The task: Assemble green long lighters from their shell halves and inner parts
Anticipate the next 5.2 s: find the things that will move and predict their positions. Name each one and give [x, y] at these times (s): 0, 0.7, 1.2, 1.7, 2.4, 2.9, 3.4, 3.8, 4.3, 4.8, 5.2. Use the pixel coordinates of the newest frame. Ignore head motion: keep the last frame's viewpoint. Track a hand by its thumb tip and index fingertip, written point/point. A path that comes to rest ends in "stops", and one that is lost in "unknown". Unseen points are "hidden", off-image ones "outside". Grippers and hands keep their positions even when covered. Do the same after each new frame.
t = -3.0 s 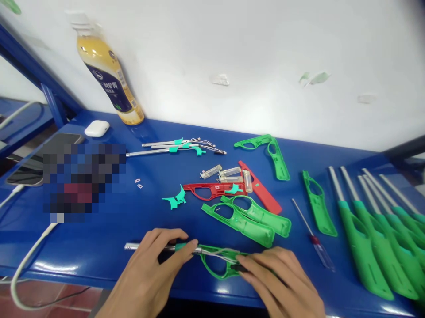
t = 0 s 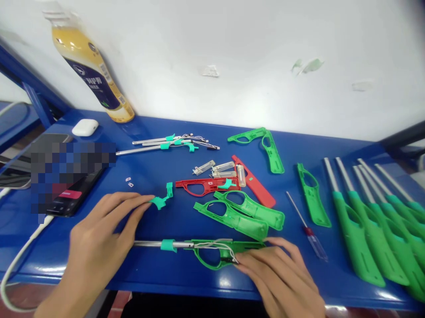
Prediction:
teal plastic trigger: [158, 202] [172, 226] [163, 213] [164, 214] [213, 251] [218, 253] [219, 251] stops
left hand: [144, 206]/[152, 199] [156, 233]/[165, 219] [160, 198]/[168, 183] [151, 219]/[159, 210] [181, 261]/[207, 247] [189, 257]/[210, 249] [190, 256]/[213, 242] [188, 255]/[213, 240] [187, 253]/[207, 242] [188, 251]/[210, 241] [199, 255]/[214, 245]
right hand: [251, 263]/[237, 262] [247, 258]/[235, 256] [247, 258]/[235, 256] [247, 257]/[235, 256] [245, 254]/[235, 255] stops

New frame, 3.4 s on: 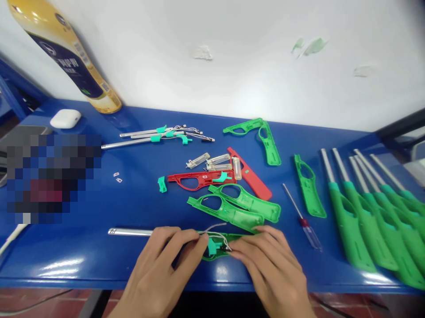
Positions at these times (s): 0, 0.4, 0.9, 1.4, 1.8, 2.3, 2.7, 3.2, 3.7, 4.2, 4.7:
metal lighter tube with teal collar and wires: [162, 234] [162, 233] [162, 234] [162, 234] [162, 235] [161, 237] [160, 240] [161, 240] [161, 240] [159, 244] [159, 245]
left hand: [183, 253]/[207, 237] [181, 251]/[207, 235] [180, 249]/[202, 237] [181, 248]/[204, 237] [192, 252]/[209, 240] [194, 260]/[212, 239] [196, 268]/[209, 254] [201, 262]/[208, 245] [202, 259]/[208, 247] [204, 258]/[207, 244] [206, 256]/[210, 242]

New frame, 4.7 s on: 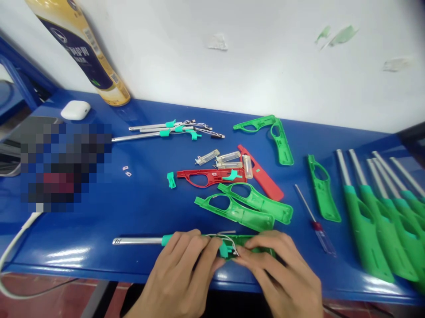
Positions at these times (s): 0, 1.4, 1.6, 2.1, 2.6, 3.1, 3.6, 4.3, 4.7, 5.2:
green lighter shell half: [236, 246] [235, 253] [234, 253] [234, 253] [234, 252] [235, 252] [236, 251] [236, 256] [237, 256] [235, 261]
left hand: [217, 254]/[220, 240] [198, 247]/[212, 236] [196, 245]/[212, 239] [198, 240]/[211, 245] [190, 256]/[215, 244] [200, 265]/[216, 249] [196, 262]/[212, 244] [192, 254]/[214, 245] [193, 251]/[216, 244] [183, 257]/[214, 244]
right hand: [247, 253]/[240, 254] [251, 249]/[228, 248] [250, 248]/[229, 248] [251, 248]/[230, 249] [249, 249]/[228, 246] [257, 253]/[233, 250] [253, 255]/[230, 249] [255, 256]/[233, 252] [255, 254]/[232, 253] [259, 252]/[237, 245]

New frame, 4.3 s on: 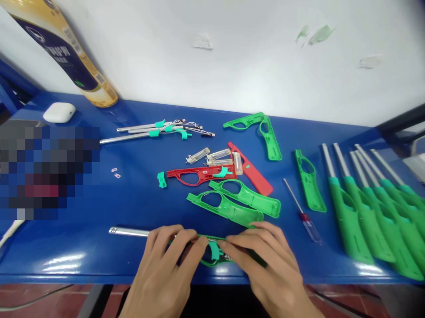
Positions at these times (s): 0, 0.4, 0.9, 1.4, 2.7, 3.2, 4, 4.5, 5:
metal lighter tube with teal collar and wires: [163, 236] [165, 235] [162, 237] [152, 244] stops
green lighter shell half: [226, 250] [226, 251] [224, 255] [213, 253] stops
clear plastic gas tank: [198, 155] [198, 155] [198, 155] [198, 155] hidden hidden [224, 227] [222, 229] [221, 235]
tiny white clip: [118, 175] [118, 175] [118, 175] hidden hidden hidden [203, 222] [206, 225] [206, 233]
left hand: [183, 252]/[205, 242] [184, 249]/[208, 241] [174, 255]/[205, 241] [122, 191]/[134, 180] [137, 192]/[148, 197] [190, 215]/[195, 221] [197, 222]/[206, 222] [203, 225]/[209, 219] [202, 226]/[201, 232]
right hand: [243, 249]/[223, 247] [244, 247]/[222, 248] [248, 245]/[226, 239] [230, 171]/[205, 159] unknown

